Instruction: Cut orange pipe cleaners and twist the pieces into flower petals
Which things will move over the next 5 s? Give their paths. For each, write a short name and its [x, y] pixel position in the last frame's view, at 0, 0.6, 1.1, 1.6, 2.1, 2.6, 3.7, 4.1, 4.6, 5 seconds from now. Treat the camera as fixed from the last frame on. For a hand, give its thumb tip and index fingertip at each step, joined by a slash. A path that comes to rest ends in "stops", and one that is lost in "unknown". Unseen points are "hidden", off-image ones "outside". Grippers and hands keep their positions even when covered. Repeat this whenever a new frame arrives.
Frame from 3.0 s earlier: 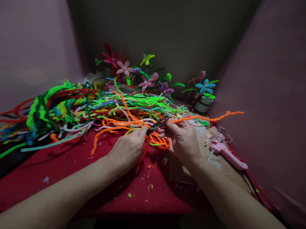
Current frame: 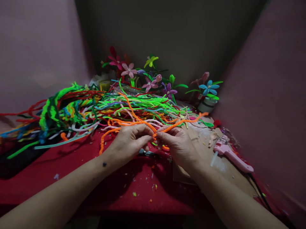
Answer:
red and yellow handled scissors: [143, 152] [143, 152] [143, 152] [139, 152] [139, 155] [141, 126] [147, 131] [147, 132] stops
long orange pipe cleaner: [182, 122] [182, 123] [183, 120] [186, 119] [191, 118] [197, 117] [207, 122] [217, 122] [219, 121] [197, 116]
left hand: [154, 137]/[156, 139] [155, 138]/[155, 142] [156, 139]/[155, 142] [132, 149]/[133, 151] [134, 155]/[134, 153] [141, 136]/[148, 128] [136, 135]/[146, 125] [136, 138]/[145, 126] [139, 139]/[148, 127] [137, 139]/[147, 127]
right hand: [157, 133]/[156, 137] [155, 138]/[155, 141] [156, 138]/[156, 143] [163, 132]/[164, 139] [168, 126]/[168, 131] [172, 121]/[172, 124] [166, 124]/[165, 125] [167, 125]/[165, 127] [166, 126]/[164, 129] [165, 125]/[164, 129]

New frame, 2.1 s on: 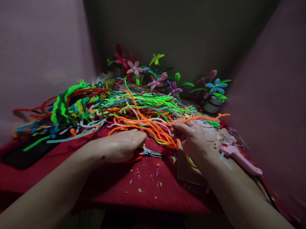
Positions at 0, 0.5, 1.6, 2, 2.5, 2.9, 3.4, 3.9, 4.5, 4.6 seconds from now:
red and yellow handled scissors: [144, 152] [148, 124] [153, 129] [153, 130] [153, 132] [153, 132] [153, 132] [154, 132] [148, 124] [147, 122]
long orange pipe cleaner: [198, 117] [205, 116] [215, 121] [227, 122] [228, 121] [205, 115] [218, 115] [217, 116] [215, 116] [213, 117]
left hand: [140, 152]/[139, 150] [148, 134]/[154, 126] [142, 133]/[151, 123] [142, 135]/[151, 124] [145, 137]/[153, 126] stops
right hand: [174, 125]/[174, 129] [178, 119]/[178, 123] [173, 122]/[171, 124] [173, 123]/[171, 125] [172, 124]/[170, 127] [171, 124]/[170, 128] [171, 124]/[171, 129] [172, 125]/[171, 130] [172, 125]/[172, 130] [171, 128]/[170, 132]

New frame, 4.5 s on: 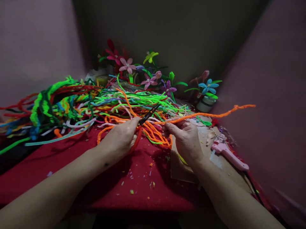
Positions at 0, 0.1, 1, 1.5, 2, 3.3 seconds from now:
red and yellow handled scissors: [141, 123] [140, 121] [144, 120] [137, 115] [129, 110] [146, 120]
long orange pipe cleaner: [207, 115] [204, 116] [172, 117] [174, 116] [165, 119] [138, 143]
right hand: [165, 124]/[165, 130] [163, 127]/[163, 131] [163, 125]/[167, 129] [185, 109]/[188, 111] [185, 108]/[186, 113] [174, 116]/[171, 119]

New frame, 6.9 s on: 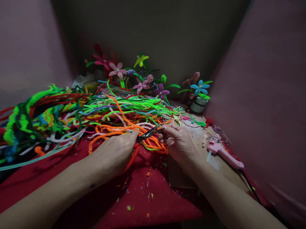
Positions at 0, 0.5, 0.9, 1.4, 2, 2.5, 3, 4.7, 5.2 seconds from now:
red and yellow handled scissors: [139, 140] [141, 139] [142, 140] [143, 141] [143, 142] [143, 141] [139, 133] hidden hidden
long orange pipe cleaner: [155, 130] [157, 130] [157, 130] [157, 129] [158, 130] [158, 130] [151, 139] [123, 144] [123, 140]
left hand: [130, 145]/[138, 134] [131, 145]/[140, 134] [133, 148]/[141, 139] [138, 147]/[144, 142] [138, 147]/[145, 142] [135, 149]/[144, 144] [139, 144]/[144, 137] unknown
right hand: [162, 127]/[163, 128] [162, 129]/[162, 130] [162, 130]/[162, 130] [159, 131]/[159, 131] [159, 132]/[159, 133] [160, 133]/[159, 133] [161, 130]/[160, 131] [158, 136]/[157, 139] [159, 132]/[161, 133]

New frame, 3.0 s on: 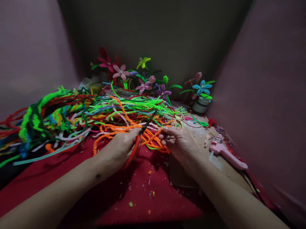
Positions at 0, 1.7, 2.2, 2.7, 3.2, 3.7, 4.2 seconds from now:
red and yellow handled scissors: [141, 132] hidden hidden hidden [144, 124] [147, 129] [142, 124]
long orange pipe cleaner: [152, 138] [125, 142] [125, 138] [131, 134] [128, 151] [140, 142] [122, 151]
right hand: [162, 129]/[162, 130] [160, 135]/[159, 138] [161, 131]/[162, 131] [160, 130]/[159, 129] [156, 136]/[156, 136] [153, 145]/[153, 144] [157, 142]/[155, 142]

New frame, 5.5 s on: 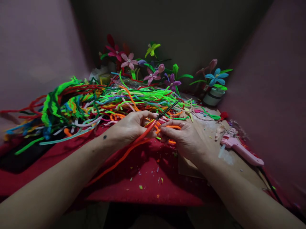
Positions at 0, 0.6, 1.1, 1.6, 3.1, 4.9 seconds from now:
red and yellow handled scissors: [156, 120] [153, 111] [147, 125] [147, 127] [151, 117] [145, 126]
long orange pipe cleaner: [131, 148] [135, 139] [143, 132] [143, 135] [129, 147] [138, 137]
left hand: [160, 137]/[161, 120] [159, 126]/[154, 111] [143, 130]/[147, 126] [139, 129]/[144, 130] [162, 133]/[160, 118] [139, 128]/[144, 128]
right hand: [161, 129]/[160, 130] [163, 126]/[164, 128] [173, 117]/[171, 119] [171, 120]/[169, 122] [165, 124]/[164, 127] [171, 121]/[171, 124]

